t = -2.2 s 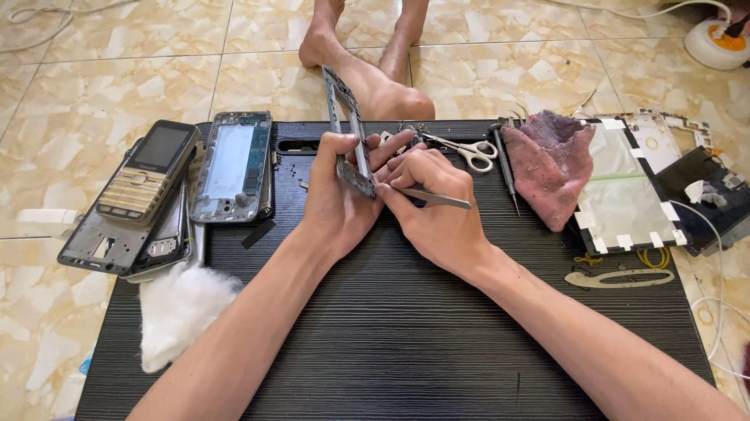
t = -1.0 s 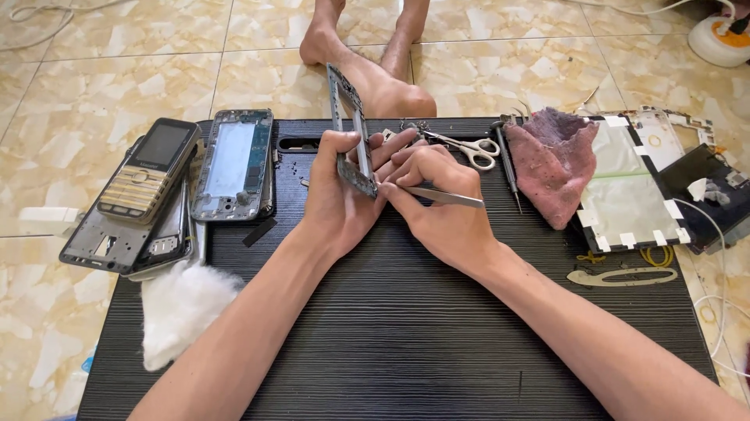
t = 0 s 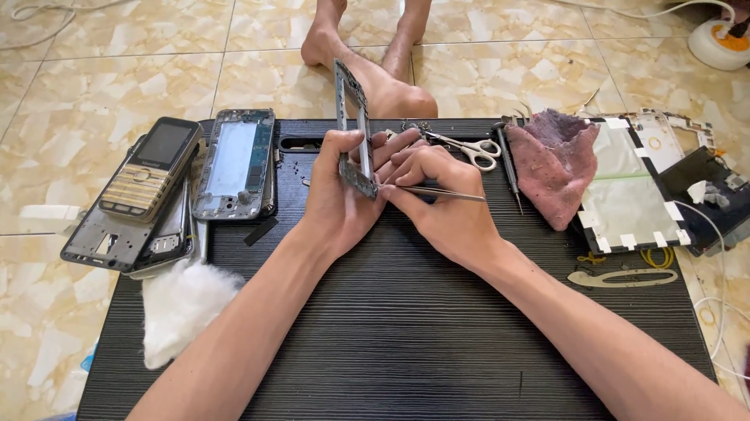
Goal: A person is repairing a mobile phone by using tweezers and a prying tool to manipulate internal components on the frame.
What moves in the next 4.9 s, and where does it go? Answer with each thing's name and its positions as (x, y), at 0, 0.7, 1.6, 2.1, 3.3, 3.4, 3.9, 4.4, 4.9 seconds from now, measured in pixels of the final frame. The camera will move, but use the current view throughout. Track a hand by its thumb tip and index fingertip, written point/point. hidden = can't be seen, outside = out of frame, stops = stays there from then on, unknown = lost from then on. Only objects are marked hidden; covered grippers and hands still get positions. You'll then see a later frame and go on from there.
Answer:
left hand: (357, 127)/(380, 131) (353, 122)/(386, 144) (356, 112)/(394, 138) stops
right hand: (382, 187)/(401, 188) (391, 191)/(388, 174) (379, 196)/(395, 195) (380, 192)/(394, 195) (381, 197)/(399, 199) stops

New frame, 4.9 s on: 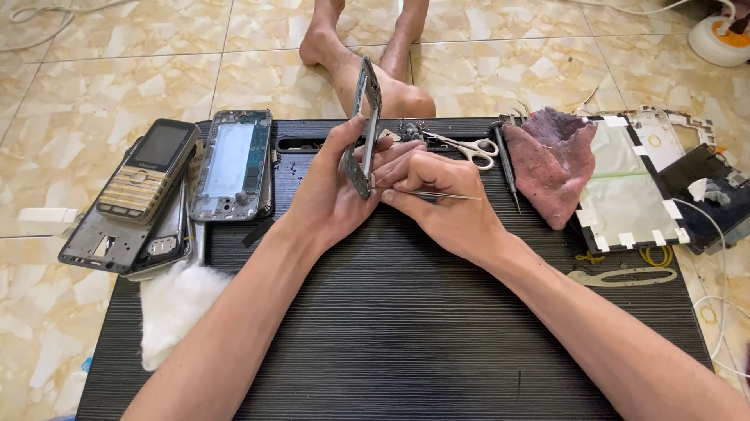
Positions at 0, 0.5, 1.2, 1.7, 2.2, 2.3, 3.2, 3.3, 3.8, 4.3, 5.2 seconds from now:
right hand: (377, 194)/(398, 197) (374, 194)/(398, 199) (377, 190)/(398, 198) (374, 194)/(397, 200) (376, 196)/(401, 202) (377, 197)/(400, 201) (379, 196)/(406, 201) (378, 191)/(403, 198) (386, 182)/(399, 176) (373, 202)/(382, 181) (373, 193)/(389, 195)

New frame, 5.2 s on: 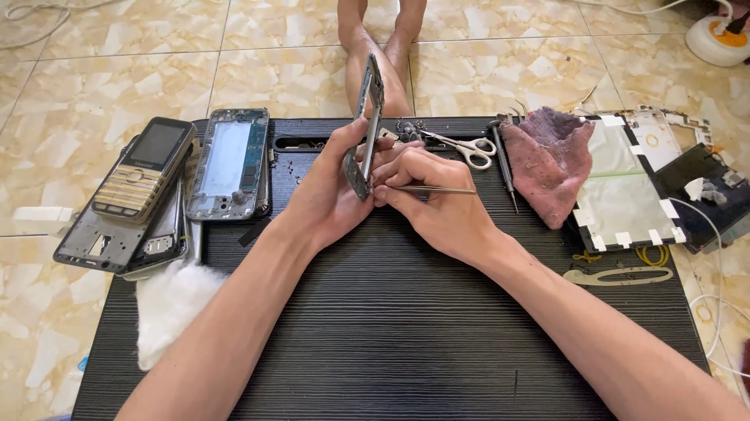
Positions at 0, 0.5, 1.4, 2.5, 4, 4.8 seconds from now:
silver metal tweezers: (425, 188) (431, 175) (432, 162) (430, 164) (421, 174) (421, 177)
left hand: (358, 114)/(391, 137) (362, 121)/(393, 138) (369, 120)/(395, 135) (367, 122)/(398, 146) (374, 137)/(396, 149) (374, 136)/(393, 146)
right hand: (373, 191)/(389, 193) (378, 185)/(391, 192) (381, 176)/(390, 183) (383, 175)/(392, 180) (374, 184)/(384, 188) (374, 185)/(386, 193)

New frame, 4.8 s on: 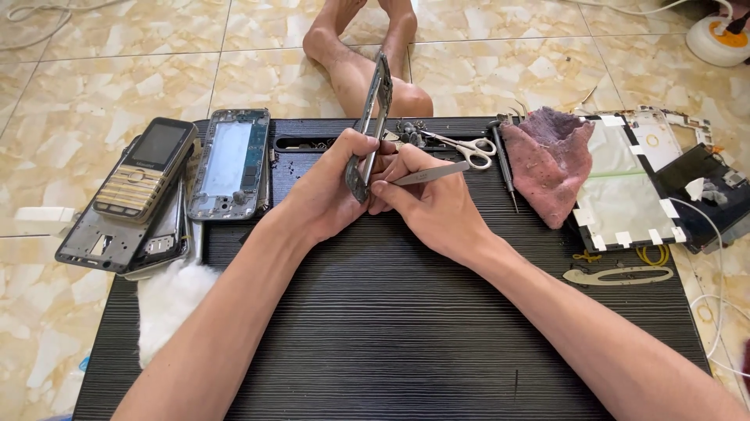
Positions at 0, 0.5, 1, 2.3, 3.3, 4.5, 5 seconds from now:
silver metal tweezers: (421, 177) (418, 185) (406, 209) (411, 199) (410, 215) (406, 224) (416, 203)
right hand: (374, 185)/(386, 193) (373, 188)/(385, 193) (367, 194)/(376, 201) (373, 193)/(385, 199) (369, 193)/(383, 201) (367, 198)/(380, 210) (372, 195)/(387, 203)

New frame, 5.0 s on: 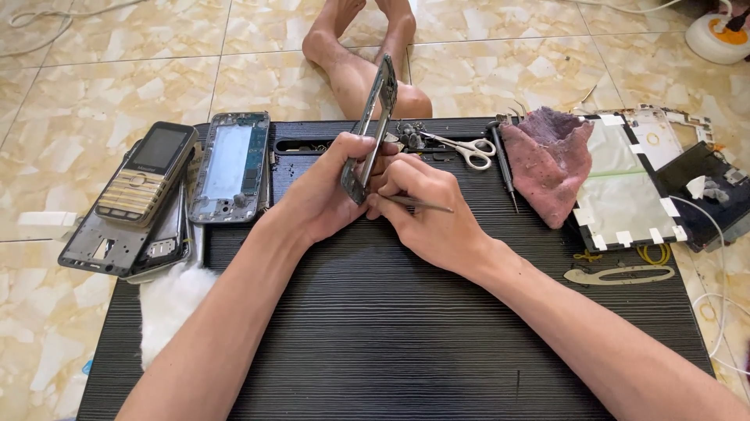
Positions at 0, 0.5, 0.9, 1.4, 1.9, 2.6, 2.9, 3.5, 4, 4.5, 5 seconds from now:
silver metal tweezers: (414, 202) (420, 185) (423, 180) (413, 204) (405, 235) (413, 225) (424, 198) (420, 198) (420, 193) (420, 194) (418, 199)
left hand: (366, 135)/(400, 149) (369, 137)/(401, 149) (370, 139)/(401, 148) (369, 134)/(400, 144) (365, 135)/(396, 145) (357, 128)/(396, 144) (358, 125)/(390, 143) (358, 123)/(390, 140) (359, 124)/(390, 140) (359, 130)/(390, 141) (354, 126)/(392, 136)
right hand: (370, 195)/(386, 203) (377, 190)/(388, 198) (376, 188)/(389, 194) (368, 196)/(383, 203) (369, 206)/(378, 223) (374, 195)/(381, 214) (376, 201)/(377, 192) (374, 205)/(391, 193) (367, 198)/(383, 195) (372, 191)/(391, 196) (370, 194)/(389, 200)

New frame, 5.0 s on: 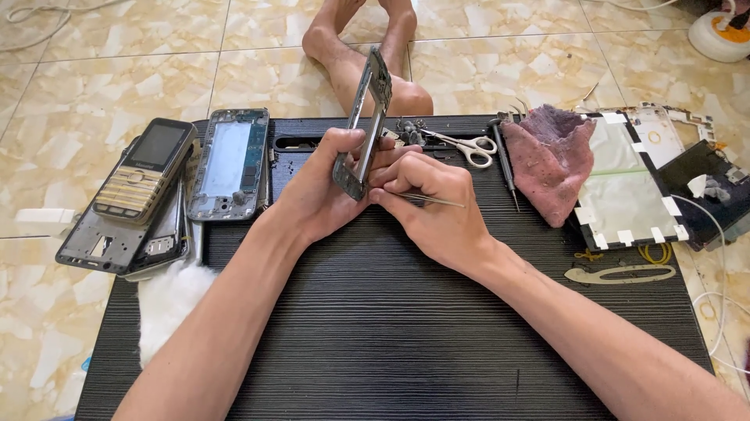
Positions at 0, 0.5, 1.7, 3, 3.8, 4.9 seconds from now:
left hand: (356, 124)/(393, 135) (356, 128)/(397, 135) (359, 134)/(393, 137) (359, 129)/(394, 136) (356, 136)/(390, 138) (356, 148)/(389, 138)

